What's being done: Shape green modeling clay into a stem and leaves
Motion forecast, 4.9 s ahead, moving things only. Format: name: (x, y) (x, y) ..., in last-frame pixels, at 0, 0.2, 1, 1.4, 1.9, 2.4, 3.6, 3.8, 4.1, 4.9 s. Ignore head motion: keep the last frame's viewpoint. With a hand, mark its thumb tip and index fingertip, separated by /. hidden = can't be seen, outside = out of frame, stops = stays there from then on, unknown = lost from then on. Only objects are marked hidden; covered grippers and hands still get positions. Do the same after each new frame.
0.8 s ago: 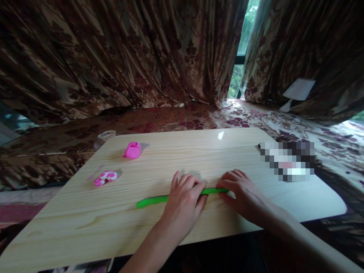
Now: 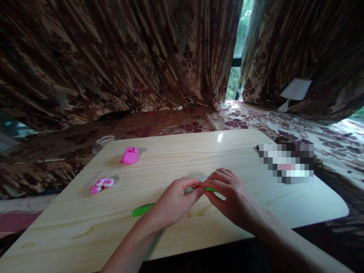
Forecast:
long green clay strip: (148, 208) (145, 208) (154, 207) (184, 197) stops
small green clay piece: (211, 190) (215, 190) (251, 164) (218, 162) (207, 141) (200, 151) (194, 154) (191, 154) (190, 159) (193, 163)
left hand: (205, 188)/(209, 191) (201, 189)/(204, 195) (202, 189)/(206, 190) (206, 195)/(207, 184) (186, 143)/(191, 143) (191, 147)/(193, 156) (188, 156)/(188, 154) (186, 155)/(188, 153) (189, 156)/(195, 152) (196, 154)/(200, 147)
right hand: (207, 193)/(200, 189) (207, 191)/(201, 190) (252, 169)/(248, 163) (221, 165)/(215, 160) (205, 140)/(201, 138) (198, 151)/(195, 150) (197, 155)/(195, 152) (196, 155)/(195, 152) (195, 158)/(190, 156) (194, 146)/(187, 134)

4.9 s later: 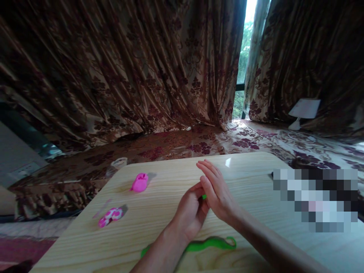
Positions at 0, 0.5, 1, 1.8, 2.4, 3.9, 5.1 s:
left hand: (208, 186)/(211, 178) (186, 174)/(204, 169) (189, 180)/(208, 175) (199, 186)/(206, 176) (178, 178)/(196, 167) (187, 177)/(204, 171) (203, 199)/(204, 188)
right hand: (205, 178)/(198, 165) (189, 190)/(186, 169) (180, 211)/(180, 178) (209, 187)/(203, 172) (176, 232)/(171, 194) (183, 199)/(181, 173) (206, 197)/(199, 190)

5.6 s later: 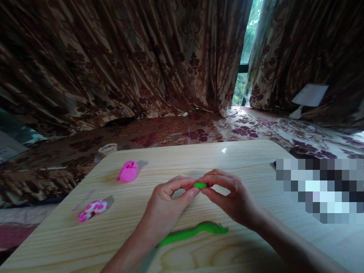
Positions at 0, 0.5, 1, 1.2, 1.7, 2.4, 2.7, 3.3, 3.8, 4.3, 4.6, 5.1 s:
small green clay piece: (200, 185) (198, 182) hidden hidden hidden (198, 161) (198, 173) (195, 185) stops
left hand: (196, 191)/(199, 184) (198, 182)/(205, 181) (151, 174)/(190, 157) (136, 178)/(180, 154) (160, 178)/(204, 163) (194, 155)/(194, 154) (199, 175)/(197, 167) (192, 192)/(194, 183) (194, 192)/(196, 188) (194, 193)/(195, 190) (194, 193)/(194, 192) (193, 192)/(195, 184)
right hand: (205, 191)/(198, 186) (206, 180)/(201, 163) (168, 201)/(175, 157) (150, 237)/(163, 167) (173, 215)/(183, 157) (201, 171)/(199, 158) (203, 178)/(201, 173) (201, 190)/(198, 181) (200, 190)/(198, 181) stops

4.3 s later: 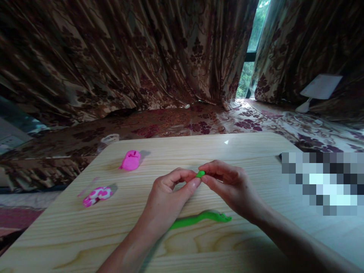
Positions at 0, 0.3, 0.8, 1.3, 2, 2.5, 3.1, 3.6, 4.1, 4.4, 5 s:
right hand: (203, 179)/(199, 173) (204, 179)/(200, 174) (205, 178)/(201, 172) (204, 179)/(200, 181) (205, 180)/(201, 172) (206, 175)/(203, 176) (206, 178)/(202, 178) (203, 178)/(200, 178) (204, 177)/(198, 173) (204, 178)/(199, 177) (204, 181)/(199, 179)

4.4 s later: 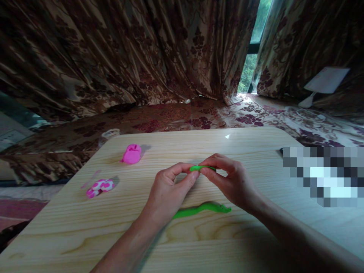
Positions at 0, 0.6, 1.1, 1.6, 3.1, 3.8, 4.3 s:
small green clay piece: (200, 168) (198, 171) (203, 171) (196, 167) (194, 169) (200, 169) (194, 160)
left hand: (198, 174)/(200, 166) (200, 178)/(205, 173) (202, 179)/(206, 176) (199, 174)/(201, 171) (198, 173)/(199, 167) (196, 172)/(197, 171) (196, 159)/(196, 157)
right hand: (204, 170)/(199, 170) (204, 173)/(199, 172) (204, 173)/(198, 169) (208, 167)/(203, 170) (206, 169)/(201, 168) (208, 166)/(204, 169) (212, 158)/(206, 157)

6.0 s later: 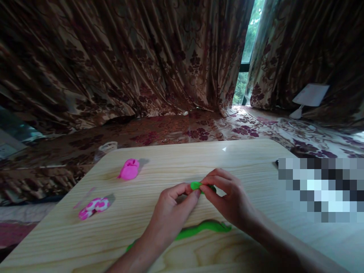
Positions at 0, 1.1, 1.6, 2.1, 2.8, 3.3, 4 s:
small green clay piece: (198, 186) (201, 190) (200, 186) (200, 189) (204, 194) (205, 196) (205, 202)
left hand: (199, 191)/(203, 197) (203, 199)/(205, 207) (202, 193)/(202, 192) (200, 192)/(199, 197) (200, 192)/(204, 197) (200, 193)/(201, 205) (203, 196)/(204, 205)

